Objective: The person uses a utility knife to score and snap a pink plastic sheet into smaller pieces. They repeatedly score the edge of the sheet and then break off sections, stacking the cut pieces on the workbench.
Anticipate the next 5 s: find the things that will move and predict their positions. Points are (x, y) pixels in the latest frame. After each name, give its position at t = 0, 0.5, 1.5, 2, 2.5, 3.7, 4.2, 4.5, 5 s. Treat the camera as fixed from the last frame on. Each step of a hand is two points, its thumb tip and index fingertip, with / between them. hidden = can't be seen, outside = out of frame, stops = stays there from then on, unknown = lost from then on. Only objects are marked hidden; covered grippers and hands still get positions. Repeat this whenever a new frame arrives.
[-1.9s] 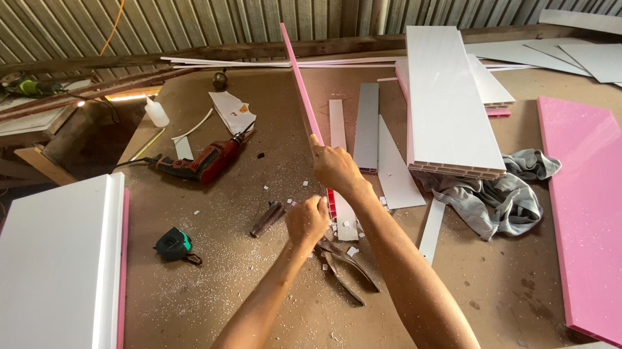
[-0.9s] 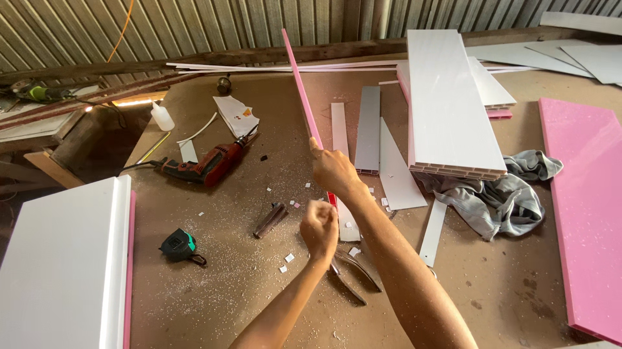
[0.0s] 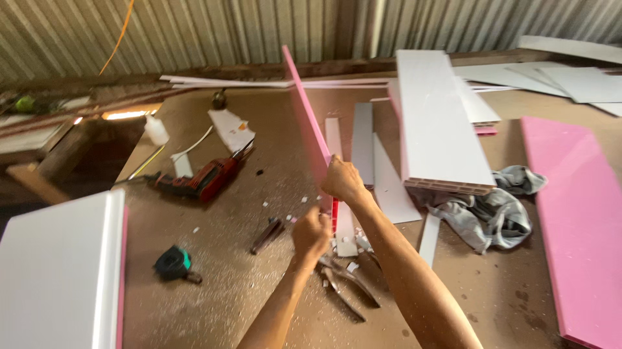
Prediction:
pink hollow plastic panel: (311, 134) (344, 144) (447, 133) (455, 127) (453, 126) (441, 127) stops
pink hollow plastic panel: (580, 225) (580, 225) (580, 225) (580, 225) (580, 225) (568, 225) (455, 188) (444, 158) (439, 157)
left hand: (326, 219)/(326, 218) (323, 201)/(331, 215) (413, 194)/(401, 187) (415, 187)/(409, 174) (413, 186)/(407, 174) (495, 287)/(463, 246) (412, 252)/(396, 227) (399, 226)/(388, 215) (408, 218)/(398, 219)
right hand: (330, 180)/(337, 159) (387, 180)/(384, 164) (497, 205)/(488, 201) (495, 203)/(510, 193) (615, 255)/outside outside (509, 277)/(494, 245) (503, 235)/(490, 231) (483, 251)/(478, 227)

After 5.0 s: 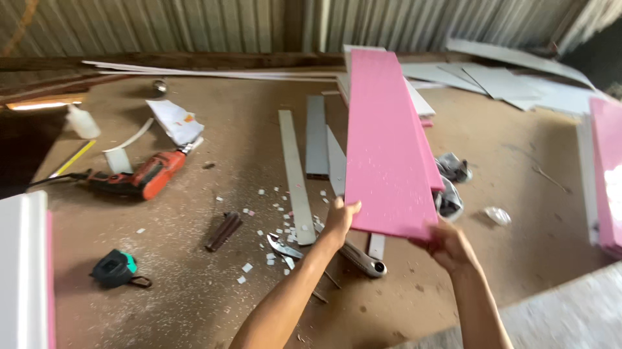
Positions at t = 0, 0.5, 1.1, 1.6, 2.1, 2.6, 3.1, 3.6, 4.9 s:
pink hollow plastic panel: (386, 145) (303, 167) (251, 127) (245, 120) (247, 123) (250, 117) stops
silver and black utility knife: (361, 258) (361, 258) (361, 258) (361, 258) (334, 236) (353, 240) (347, 235) (345, 235) (327, 208)
left hand: (360, 203)/(352, 204) (275, 234)/(282, 227) (266, 185)/(268, 171) (275, 170)/(262, 130) (256, 158)/(240, 133) (261, 151)/(248, 128) (276, 154)/(258, 137) (274, 151)/(255, 139) (275, 151)/(262, 142)
right hand: (425, 228)/(420, 207) (344, 232)/(339, 192) (251, 177)/(251, 155) (286, 149)/(267, 166) (346, 257)/(343, 229) (349, 219)/(343, 234) (332, 236)/(336, 219) (342, 231)/(342, 210) (326, 215)/(336, 219)

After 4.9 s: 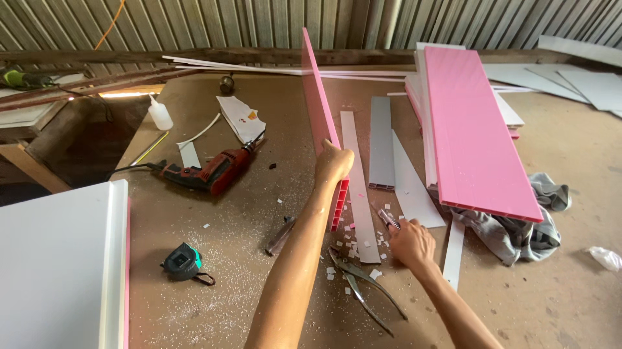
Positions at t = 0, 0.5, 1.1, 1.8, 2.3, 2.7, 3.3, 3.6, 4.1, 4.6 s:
silver and black utility knife: (391, 222) (408, 230) stops
metal pliers: (360, 282) (358, 280) (363, 237) (358, 228) (355, 221) (344, 216) (353, 209) (345, 216) (349, 217) (353, 241)
left hand: (347, 159)/(331, 147) (338, 158)/(331, 150) (342, 160)/(337, 152) (347, 154)/(335, 145) (348, 169)/(333, 164) (340, 156)/(317, 143) (348, 156)/(327, 144) (347, 154)/(330, 142) (344, 152)/(327, 140) (339, 153)/(332, 148)
right hand: (388, 229)/(398, 234) (362, 307)/(371, 302) (364, 274)/(347, 234) (353, 261)/(345, 223) (353, 228)/(343, 237) (338, 249)/(331, 237) (355, 221)/(356, 235) (341, 234)/(338, 248) (351, 236)/(349, 246) (350, 260)/(351, 269)

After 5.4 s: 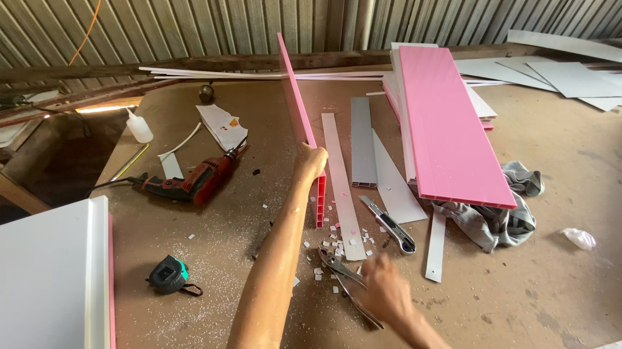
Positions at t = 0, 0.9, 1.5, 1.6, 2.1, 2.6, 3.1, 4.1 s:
silver and black utility knife: (392, 227) (363, 223) (355, 229) (352, 226) (355, 219) (357, 214) (356, 217) (348, 223)
left hand: (318, 157)/(313, 152) (329, 155)/(309, 132) (334, 152)/(314, 131) (338, 151)/(317, 130) (342, 151)/(320, 132) stops
right hand: (344, 280)/(366, 276) (346, 229)/(358, 207) (346, 206)/(347, 184) (347, 202)/(346, 182) (350, 198)/(349, 180) (350, 194)/(350, 181) (351, 194)/(351, 181) (348, 194)/(344, 181)

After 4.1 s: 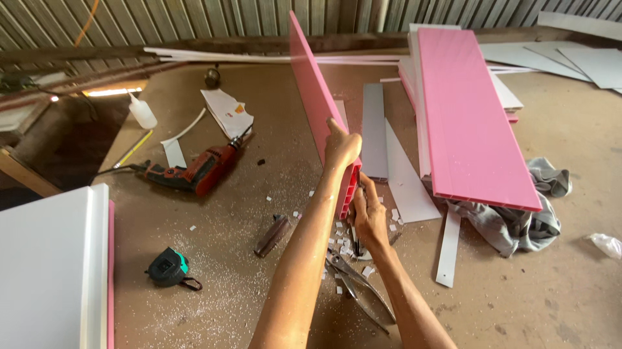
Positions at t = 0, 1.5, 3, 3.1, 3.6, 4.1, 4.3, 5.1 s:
left hand: (355, 143)/(331, 120) (343, 153)/(317, 125) (349, 145)/(328, 124) (348, 145)/(326, 123) (348, 140)/(327, 123) stops
right hand: (358, 190)/(354, 175) (353, 192)/(347, 176) (354, 189)/(351, 176) (354, 188)/(350, 175) (356, 188)/(352, 178) (351, 191)/(345, 182) (347, 194)/(341, 184) (349, 189)/(347, 176)

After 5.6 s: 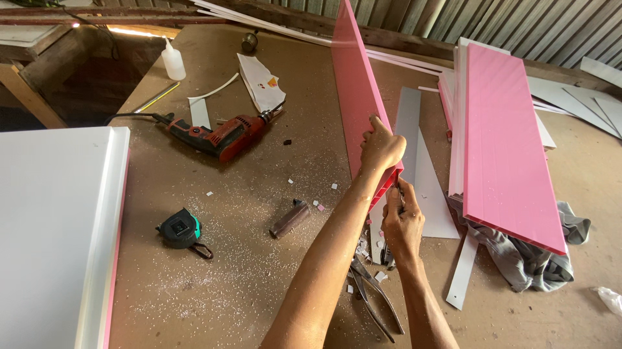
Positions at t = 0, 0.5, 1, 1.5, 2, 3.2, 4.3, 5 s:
pink hollow plastic panel: (363, 105) (363, 106) (361, 106) (362, 104) (363, 106) (360, 106) (370, 101) (369, 93)
left hand: (394, 142)/(371, 119) (395, 144)/(372, 120) (392, 144)/(370, 118) (388, 140)/(368, 117) (392, 141)/(370, 119) (391, 142)/(370, 119) (392, 148)/(367, 118) (383, 149)/(358, 116)

